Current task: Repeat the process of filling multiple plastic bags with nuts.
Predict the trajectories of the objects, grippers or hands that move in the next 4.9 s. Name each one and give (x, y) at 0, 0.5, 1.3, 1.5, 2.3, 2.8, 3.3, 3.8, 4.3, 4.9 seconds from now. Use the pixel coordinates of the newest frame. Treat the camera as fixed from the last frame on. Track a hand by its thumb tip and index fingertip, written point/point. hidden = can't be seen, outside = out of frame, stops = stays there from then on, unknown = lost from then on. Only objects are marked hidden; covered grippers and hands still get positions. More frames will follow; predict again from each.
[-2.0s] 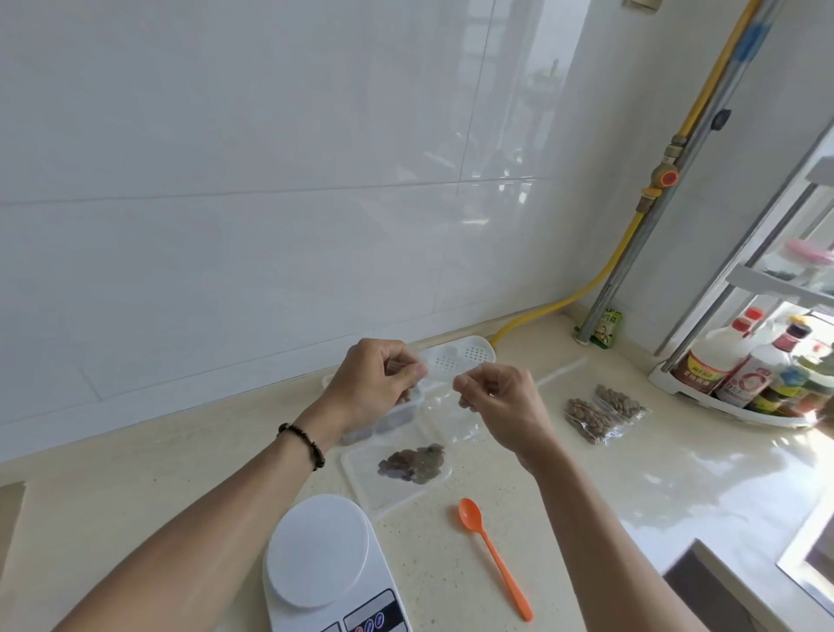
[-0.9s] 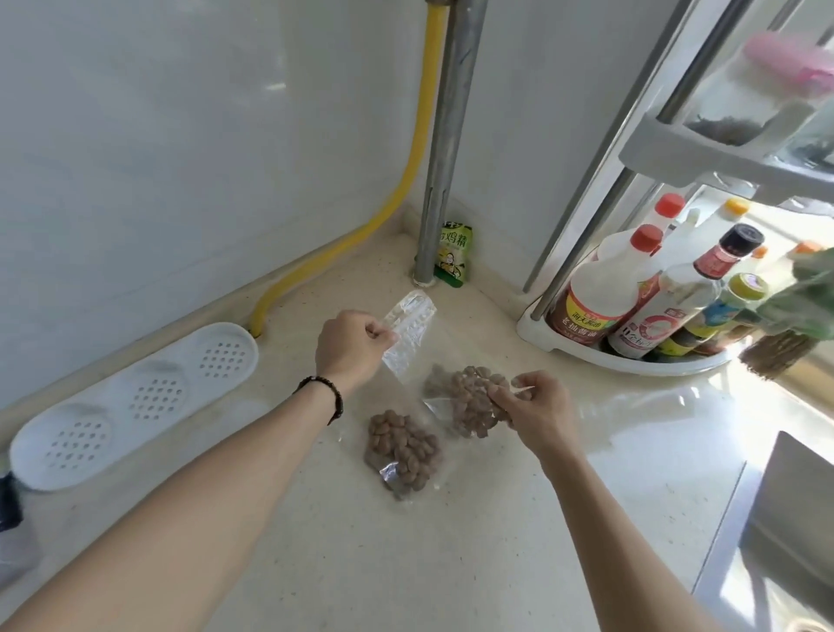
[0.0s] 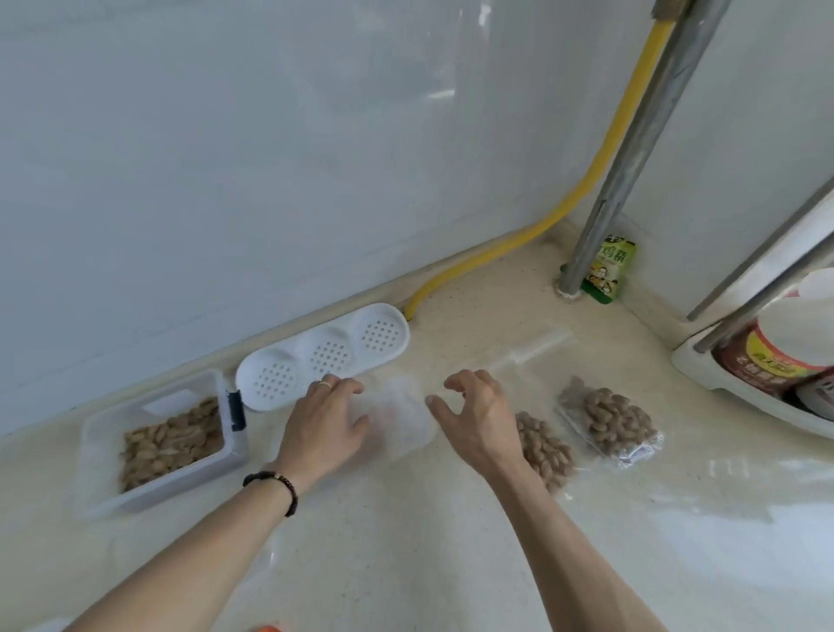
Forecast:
clear zip bag: (388, 417) (357, 428) (140, 608) outside outside stops
left hand: (367, 413)/(360, 384) (330, 467)/(309, 391) (49, 624)/(77, 579) outside outside outside outside outside outside outside
right hand: (428, 394)/(448, 381) (407, 404)/(406, 401) (195, 598)/(191, 546) outside outside outside outside outside outside outside

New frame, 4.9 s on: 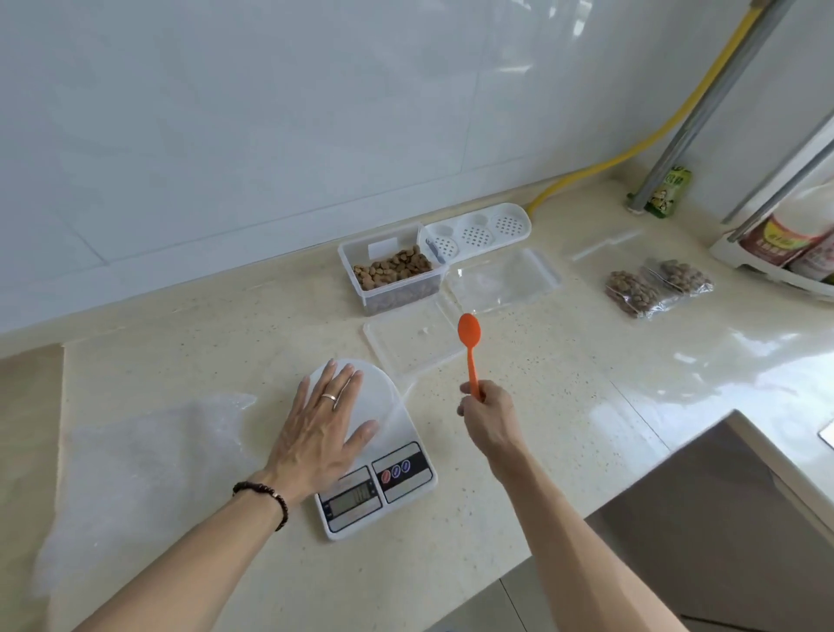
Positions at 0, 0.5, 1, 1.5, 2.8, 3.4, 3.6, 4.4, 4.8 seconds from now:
clear zip bag: (358, 388) (369, 377) (384, 328) (387, 296) (304, 308) (303, 307) (310, 294) (369, 258) (308, 294)
orange plastic spoon: (472, 367) (412, 330) (413, 272) (434, 223) (437, 238) (423, 263) (431, 254) (404, 202) (427, 250)
left hand: (374, 416)/(355, 370) (345, 351)/(361, 329) (338, 301)/(355, 310) (355, 287)/(339, 269) (371, 291)/(332, 265) (369, 292)/(329, 259) (375, 280)/(337, 246) (394, 251)/(350, 223) (366, 279)/(321, 247)
right hand: (464, 399)/(461, 390) (402, 367)/(403, 367) (419, 319)/(409, 317) (430, 283)/(416, 277) (453, 224)/(450, 219) (443, 254)/(439, 249) (453, 249)/(451, 242) (426, 191)/(421, 189) (445, 238)/(439, 238)

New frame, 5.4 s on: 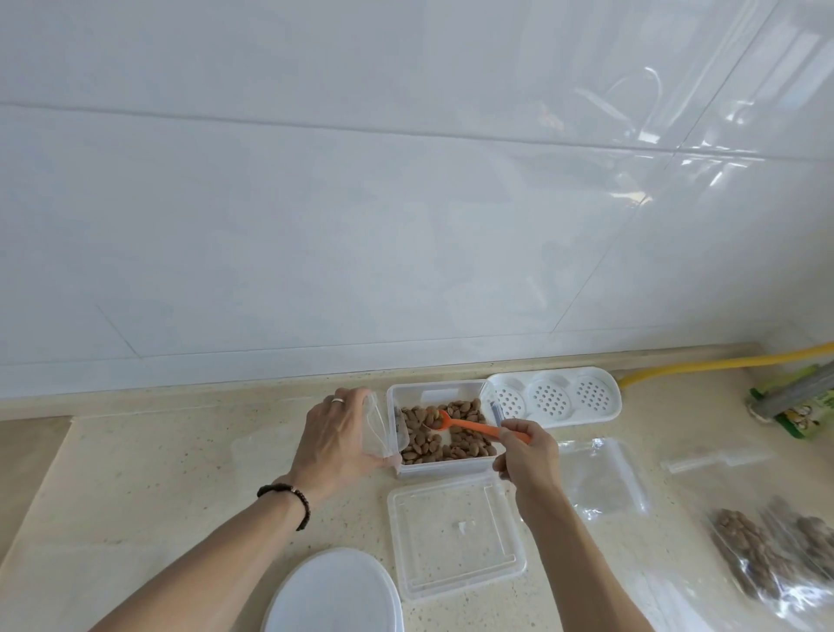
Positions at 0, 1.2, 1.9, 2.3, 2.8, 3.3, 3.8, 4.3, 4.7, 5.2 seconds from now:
clear zip bag: (332, 443) (342, 444) (337, 445) (375, 437) (359, 445) (356, 445) (409, 429) (456, 498) outside outside
orange plastic spoon: (480, 427) (472, 428) (476, 413) (436, 411) (479, 437) (477, 442) (482, 406) (584, 486) outside outside
left hand: (405, 464)/(370, 395) (410, 460)/(373, 395) (411, 464)/(376, 397) (415, 450)/(377, 391) (416, 469)/(378, 395) (416, 469)/(379, 395) (441, 446)/(406, 386) (505, 529)/(444, 428) outside/(465, 570) outside/(472, 628)
right hand: (505, 434)/(500, 426) (500, 427)/(488, 428) (509, 423)/(504, 416) (469, 413)/(457, 416) (505, 428)/(494, 431) (504, 445)/(496, 438) (520, 409)/(509, 407) (646, 530)/(632, 515) outside outside

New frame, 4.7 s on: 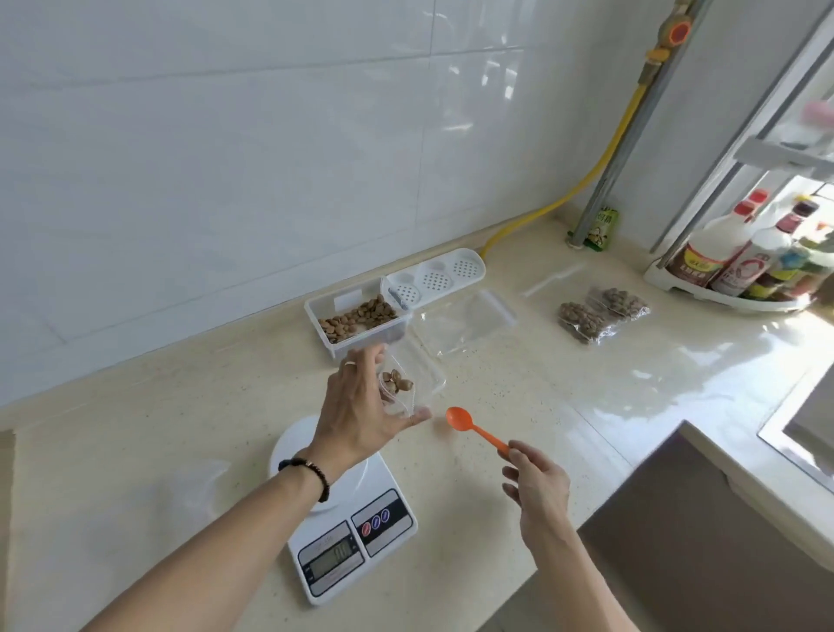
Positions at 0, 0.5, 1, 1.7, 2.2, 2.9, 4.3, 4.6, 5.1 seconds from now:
clear zip bag: (395, 384) (403, 399) (385, 410) (327, 456) (315, 453) (305, 463) (318, 387) (284, 379) (282, 379)
left hand: (433, 412)/(384, 353) (449, 428)/(389, 359) (435, 463)/(374, 343) (305, 425)/(309, 425) (288, 450)/(281, 427) (278, 517)/(262, 470) (304, 335)/(310, 349) (284, 312)/(286, 335) (279, 308)/(275, 329)
right hand: (514, 455)/(508, 445) (506, 419)/(494, 425) (421, 357)/(412, 374) (402, 425)/(400, 434) (385, 418)/(407, 385) (334, 448)/(353, 398) (359, 361)/(355, 373) (362, 335)/(358, 357) (348, 320)/(348, 340)

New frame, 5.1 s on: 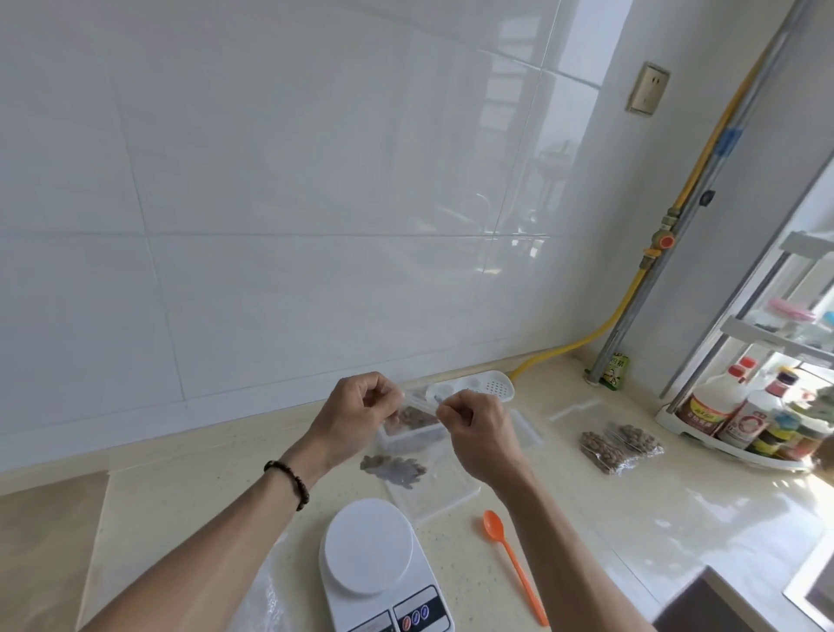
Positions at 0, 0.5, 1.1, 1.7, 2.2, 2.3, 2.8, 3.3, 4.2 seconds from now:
clear zip bag: (401, 443) (417, 465) (476, 459) (599, 400) (603, 421) (601, 424) (597, 436) stops
clear zip bag: (516, 430) (516, 430) (516, 430) (516, 430) (516, 430) (516, 430) (516, 430) (491, 446) (508, 425)
left hand: (402, 393)/(399, 407) (437, 399)/(429, 414) (482, 402)/(477, 414) (581, 366)/(587, 367) (575, 396)/(571, 401) (572, 402)/(571, 406) (561, 396)/(538, 388) (499, 457)/(482, 413) (490, 409)/(490, 409)
right hand: (443, 409)/(443, 424) (449, 408)/(446, 416) (514, 414)/(513, 423) (609, 442)/(610, 432) (632, 442)/(645, 440) (631, 443)/(644, 440) (612, 418)/(621, 419) (522, 435)/(534, 421) (546, 401)/(546, 392)

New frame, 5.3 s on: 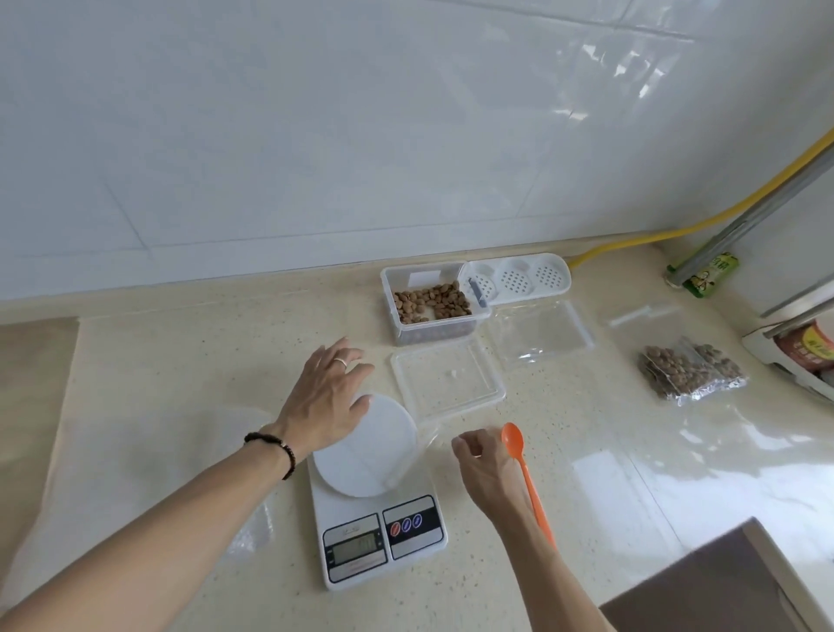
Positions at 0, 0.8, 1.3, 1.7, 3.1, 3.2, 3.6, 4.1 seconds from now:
clear zip bag: (384, 424) (373, 438) (373, 438) (373, 438) (395, 415) (409, 406) (428, 368) (438, 326)
orange plastic spoon: (528, 480) (528, 480) (528, 480) (528, 480) (451, 383) (455, 366) (462, 317) (488, 272)
left hand: (363, 397)/(364, 371) (351, 580)/(306, 491) (355, 584)/(308, 489) (358, 572)/(314, 484) (393, 402)/(394, 366) (398, 380)/(399, 372) (397, 327)/(399, 345) (383, 304)/(395, 319)
right hand: (458, 435)/(458, 440) (424, 560)/(422, 504) (416, 561)/(415, 509) (425, 556)/(427, 498) (440, 419)/(438, 422) (441, 403)/(441, 406) (455, 373)/(453, 358) (479, 321)/(472, 317)

